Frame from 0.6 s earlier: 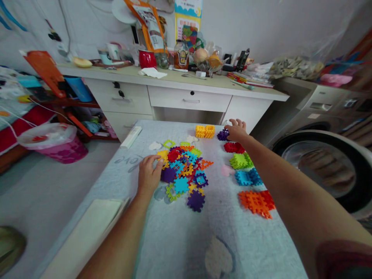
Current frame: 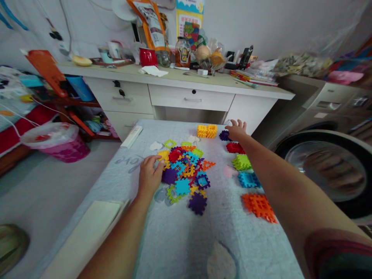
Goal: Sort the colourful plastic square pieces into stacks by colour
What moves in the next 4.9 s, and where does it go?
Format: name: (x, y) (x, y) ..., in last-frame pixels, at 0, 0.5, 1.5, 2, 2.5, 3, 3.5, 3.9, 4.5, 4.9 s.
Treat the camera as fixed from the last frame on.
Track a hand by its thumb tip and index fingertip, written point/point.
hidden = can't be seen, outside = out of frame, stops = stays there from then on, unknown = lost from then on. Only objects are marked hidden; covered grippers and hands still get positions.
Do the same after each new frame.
purple solid square piece: (169, 176) (169, 176) (191, 162) (201, 149) hidden hidden hidden hidden hidden hidden
purple solid square piece: (198, 204) (198, 204) (198, 204) (198, 204) (198, 204) (198, 204) (198, 204) (197, 203) (201, 186) (199, 185)
right hand: (229, 135)/(225, 128) (200, 154)/(197, 148) (192, 169)/(192, 156) (201, 156)/(201, 146) (228, 137)/(227, 129) (229, 136)/(227, 128) (208, 158)/(207, 153) (194, 219)/(193, 194) (198, 198)/(197, 180) (201, 191)/(195, 177)

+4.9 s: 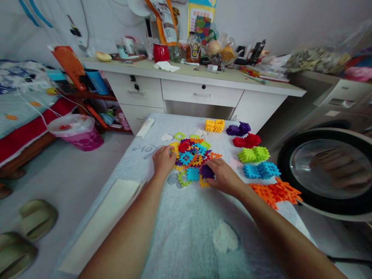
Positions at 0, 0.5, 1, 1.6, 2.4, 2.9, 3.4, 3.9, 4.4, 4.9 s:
purple solid square piece: (207, 172) (231, 129) hidden hidden hidden hidden hidden hidden hidden hidden
purple hollow square piece: (209, 169) (209, 169) (209, 169) (209, 169) (210, 169) (220, 163) (215, 163) (236, 128) (235, 124) hidden
right hand: (208, 178)/(203, 165) (232, 134)/(229, 124) (235, 130)/(232, 123) (235, 128)/(231, 124) (213, 176)/(208, 166) (220, 169)/(215, 156) (217, 169)/(212, 160) (236, 135)/(234, 127) (235, 129)/(234, 123) (236, 129)/(235, 122)

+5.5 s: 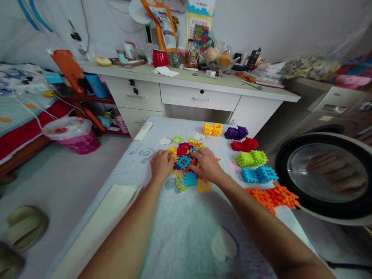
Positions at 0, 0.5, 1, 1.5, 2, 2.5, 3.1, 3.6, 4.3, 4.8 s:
blue hollow square piece: (184, 162) (181, 164) (221, 164) (258, 171) (255, 172) hidden hidden hidden hidden hidden
blue square piece: (207, 172) (207, 172) (207, 172) (207, 172) (207, 172) (207, 172) (207, 173) (213, 176) (250, 173) hidden
right hand: (189, 165)/(191, 157) (181, 169)/(185, 159) (223, 170)/(218, 157) (258, 177)/(251, 165) (256, 177)/(248, 168) (251, 177)/(243, 167) (212, 178)/(207, 167) (213, 182)/(211, 170) (257, 178)/(246, 167) (247, 177)/(238, 164)

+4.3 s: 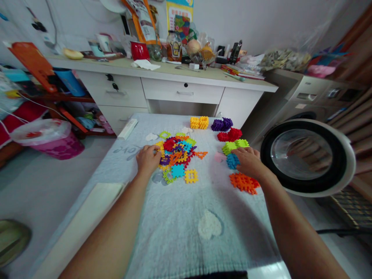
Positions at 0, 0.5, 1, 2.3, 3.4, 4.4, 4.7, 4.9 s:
yellow hollow square piece: (191, 176) (191, 176) (191, 176) (191, 176) (195, 175) (205, 122) (203, 119) (203, 119)
right hand: (240, 164)/(230, 155) (230, 163)/(223, 153) (202, 160)/(198, 155) (240, 179)/(245, 179) (197, 181)/(191, 169) (205, 125)/(204, 119) (204, 120)/(203, 116) (204, 120)/(203, 116)

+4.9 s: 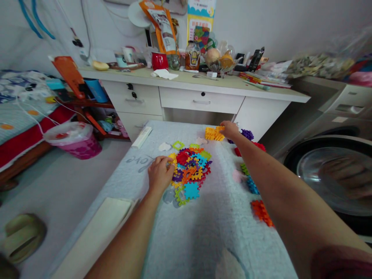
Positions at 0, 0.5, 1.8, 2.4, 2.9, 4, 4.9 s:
yellow square piece: hidden (195, 162) (193, 162) (213, 136) (211, 129) hidden hidden
right hand: (221, 131)/(220, 126) (204, 152)/(202, 148) (192, 169)/(191, 158) (211, 142)/(211, 132) (210, 132)/(210, 125) (208, 158)/(208, 154) (205, 162)/(204, 157)

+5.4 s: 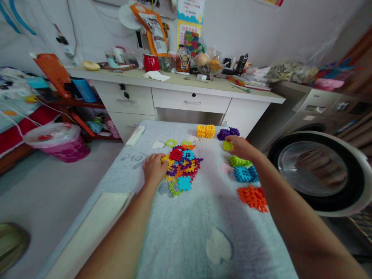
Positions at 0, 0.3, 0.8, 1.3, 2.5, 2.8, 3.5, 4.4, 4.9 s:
lime green plastic piece: (228, 146) (247, 151) (251, 154) hidden hidden hidden hidden hidden hidden
blue plastic piece: hidden hidden hidden hidden (199, 158) (200, 159) (246, 169) hidden hidden
right hand: (231, 151)/(224, 141) (252, 154)/(241, 147) (257, 157)/(245, 148) (220, 155)/(214, 147) (202, 157)/(202, 153) (198, 162)/(200, 155) (246, 175)/(238, 164) (200, 162)/(193, 155) (194, 161)/(190, 153)

